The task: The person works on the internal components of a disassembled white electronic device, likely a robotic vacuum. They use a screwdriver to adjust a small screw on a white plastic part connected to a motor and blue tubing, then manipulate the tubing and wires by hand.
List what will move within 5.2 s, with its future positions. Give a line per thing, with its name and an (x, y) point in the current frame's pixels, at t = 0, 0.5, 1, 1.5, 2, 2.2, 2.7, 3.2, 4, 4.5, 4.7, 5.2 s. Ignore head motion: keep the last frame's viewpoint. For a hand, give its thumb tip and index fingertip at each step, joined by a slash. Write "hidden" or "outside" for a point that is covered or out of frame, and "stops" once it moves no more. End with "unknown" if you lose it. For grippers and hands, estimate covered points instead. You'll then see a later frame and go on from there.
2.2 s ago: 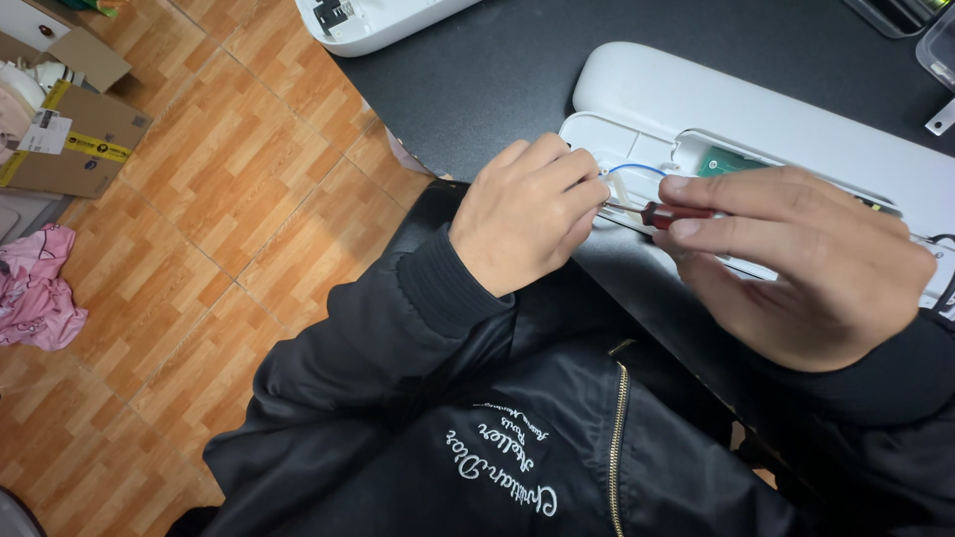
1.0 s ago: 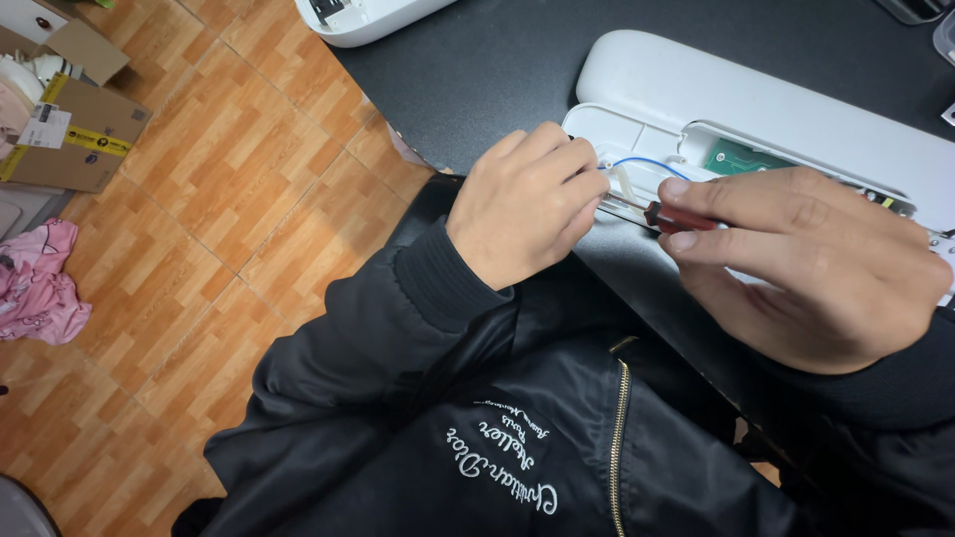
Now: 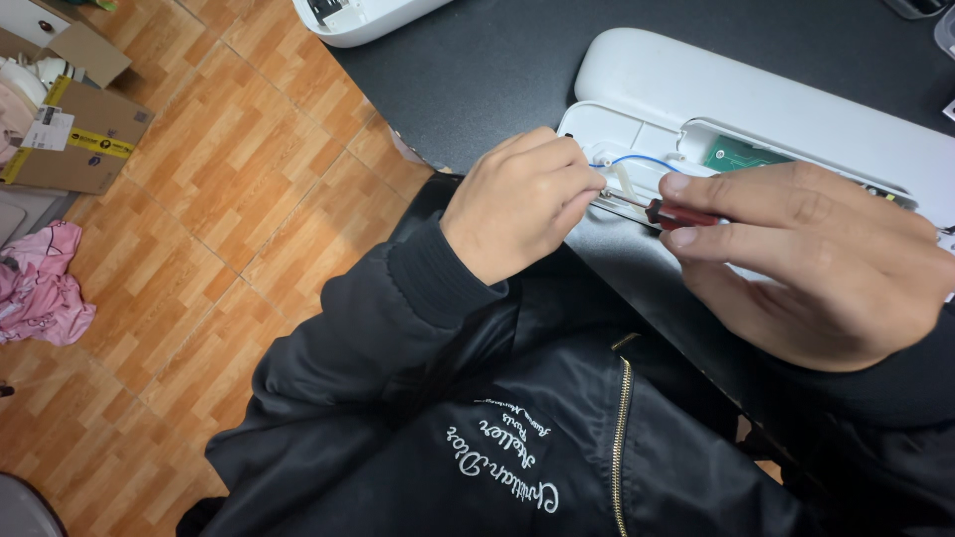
red-handled screwdriver: (679, 216) (697, 223) hidden hidden hidden hidden hidden (718, 260) (673, 235) (669, 234) stops
opened white device with circuit board and motor: (776, 151) (775, 152) (776, 160) (773, 172) (777, 175) (777, 175) (774, 170) stops
thin metal strip: hidden hidden hidden (875, 302) (866, 300) (853, 297) hidden hidden hidden hidden hidden hidden
right hand: (666, 215)/(678, 234) (690, 244)/(704, 242) (740, 261)/(702, 245) (676, 254)/(633, 199) (666, 253)/(628, 197) (656, 243)/(630, 203) (799, 281)/(791, 281) (744, 291)/(724, 247) (659, 248)/(687, 244) (657, 239)/(682, 239) (650, 238)/(673, 238) (651, 240)/(671, 241)

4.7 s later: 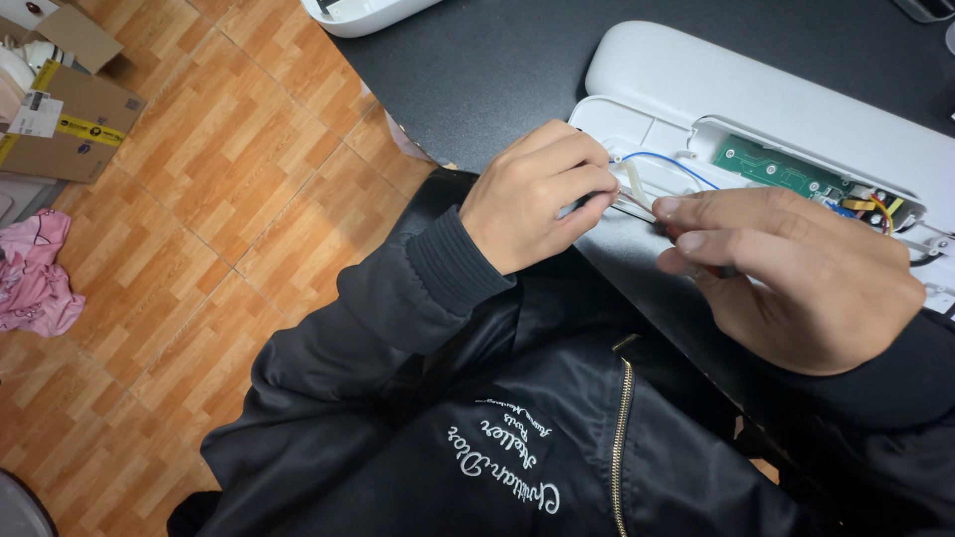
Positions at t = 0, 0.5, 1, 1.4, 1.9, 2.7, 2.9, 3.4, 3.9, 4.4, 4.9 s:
red-handled screwdriver: (676, 234) (676, 235) (646, 214) (666, 215) (650, 224) (623, 269) (623, 258) (623, 268) (628, 245) (647, 219) (671, 208)
opened white device with circuit board and motor: (783, 169) (783, 169) (786, 167) (785, 154) (785, 163) (781, 172) (782, 171) (773, 172) (772, 172) (770, 157) (770, 141)
right hand: (661, 239)/(687, 239) (662, 241)/(685, 242) (685, 228)/(665, 220) (667, 218)/(687, 210) (639, 233)/(629, 235) (612, 291)/(600, 272) (628, 291)/(611, 261) (622, 282)/(599, 267) (617, 265)/(605, 252) (648, 241)/(666, 221) (675, 228)/(694, 211)

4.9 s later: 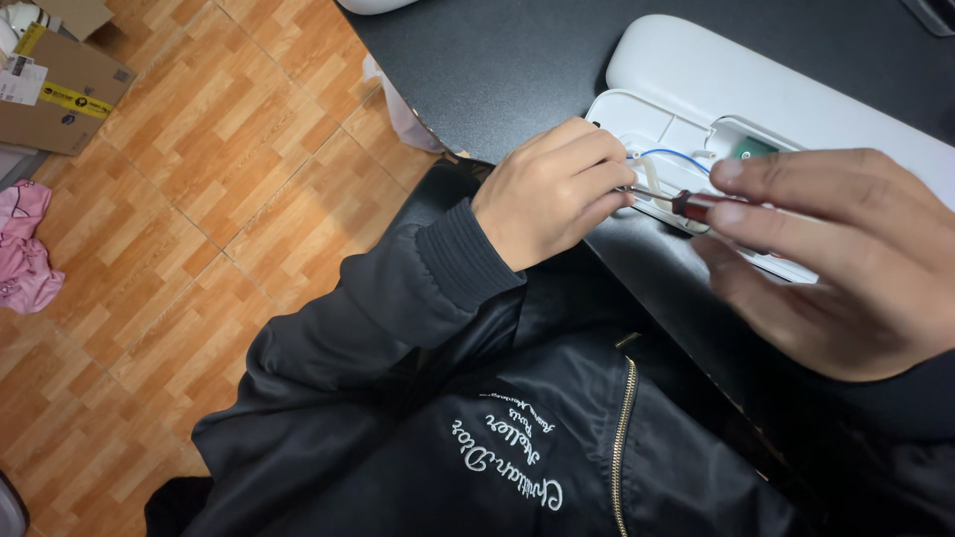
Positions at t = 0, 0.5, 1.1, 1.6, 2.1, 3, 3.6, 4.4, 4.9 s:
red-handled screwdriver: (698, 207) (689, 229) hidden hidden hidden hidden hidden hidden hidden
opened white device with circuit board and motor: (798, 145) (801, 164) (793, 178) (798, 175) (788, 187) (788, 184) (791, 185) (785, 180) (782, 177)
thin metal strip: hidden hidden hidden (852, 301) (851, 320) (840, 314) (831, 318) (818, 308) (816, 308)
left hand: (634, 186)/(623, 187) (634, 185)/(625, 187) (614, 192)/(617, 179) (617, 193)/(614, 178) (612, 212)/(616, 197) (616, 204)/(616, 195) (619, 198)/(602, 204) (616, 193)/(601, 195) (620, 188)/(603, 199)
right hand: (699, 228)/(725, 210) (679, 245)/(676, 243) (766, 378)/(762, 354) (649, 249)/(644, 205) (663, 266)/(646, 222) (647, 263)/(638, 220) (641, 264)/(631, 211) (643, 268)/(635, 203) (644, 265)/(634, 201)

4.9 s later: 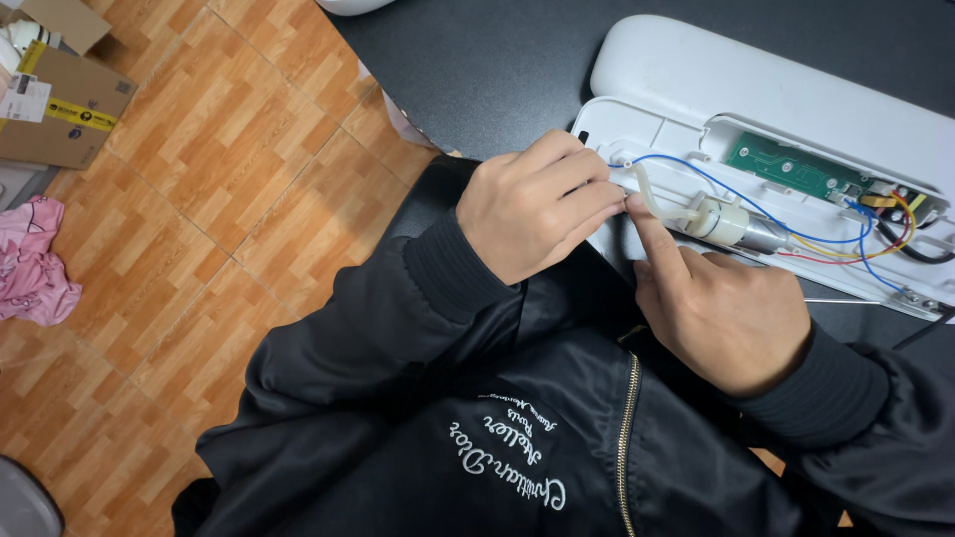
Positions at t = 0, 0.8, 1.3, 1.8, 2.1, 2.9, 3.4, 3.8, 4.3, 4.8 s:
left hand: (621, 185)/(604, 197) (619, 185)/(611, 195) (617, 182)/(610, 196) (625, 167)/(614, 194) (630, 165)/(613, 192) (622, 184)/(623, 181) (610, 158)/(609, 191) (619, 157)/(612, 200) (615, 162)/(609, 211) (605, 164)/(607, 208)
right hand: (650, 261)/(638, 196) (649, 267)/(642, 210) (646, 262)/(635, 202) (647, 262)/(638, 196) (651, 262)/(635, 192) (655, 260)/(634, 197) (652, 262)/(633, 200) (651, 263)/(637, 205) (652, 263)/(639, 212) (660, 256)/(653, 210)

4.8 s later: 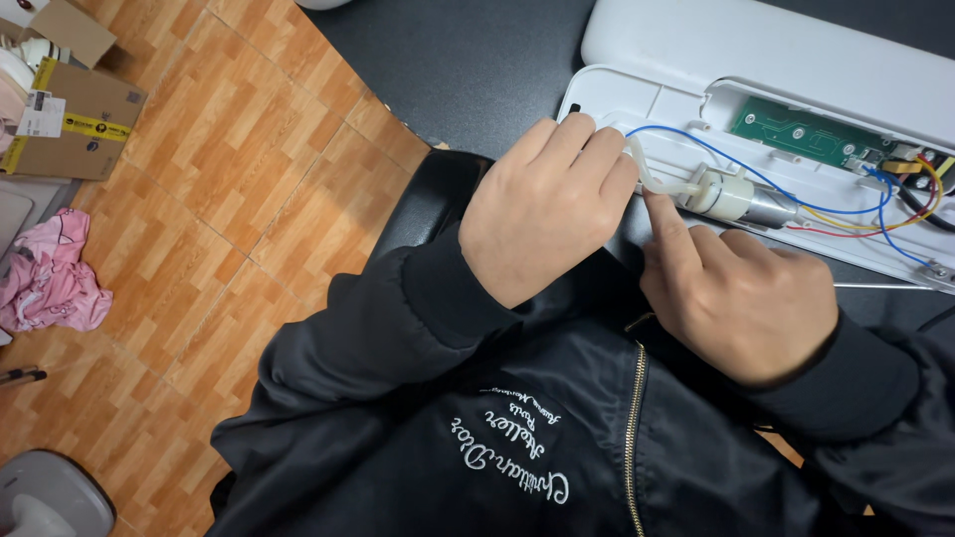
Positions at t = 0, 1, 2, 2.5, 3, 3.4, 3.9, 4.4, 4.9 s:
left hand: (593, 147)/(598, 193) (610, 144)/(601, 187) (595, 142)/(602, 174) (606, 144)/(610, 155) (617, 149)/(608, 153) (604, 149)/(607, 162) (616, 156)/(606, 170) (610, 151)/(601, 178) (620, 159)/(609, 171)
right hand: (660, 239)/(650, 191) (654, 237)/(641, 188) (653, 240)/(636, 179) (655, 241)/(643, 177) stops

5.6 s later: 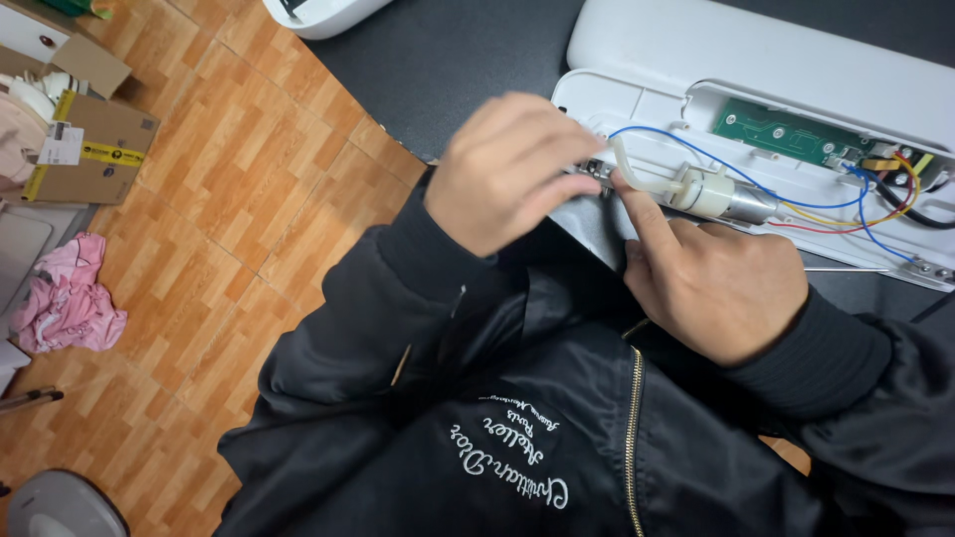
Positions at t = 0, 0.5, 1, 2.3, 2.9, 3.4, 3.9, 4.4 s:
opened white device with circuit board and motor: (777, 136) (782, 136) (785, 136) (789, 153) (871, 145) (879, 124) (868, 114) (860, 137)
thin metal strip: (833, 270) (814, 255) (833, 253) hidden hidden hidden hidden (932, 294)
left hand: (604, 180)/(598, 147) (591, 178)/(592, 126) (585, 174)/(594, 121) (609, 261)/(601, 159) (714, 277)/(685, 181) (729, 272)/(698, 167) (709, 283)/(646, 218) (669, 270)/(673, 270)
right hand: (641, 242)/(624, 173) (620, 244)/(585, 222) (651, 228)/(635, 231) unknown

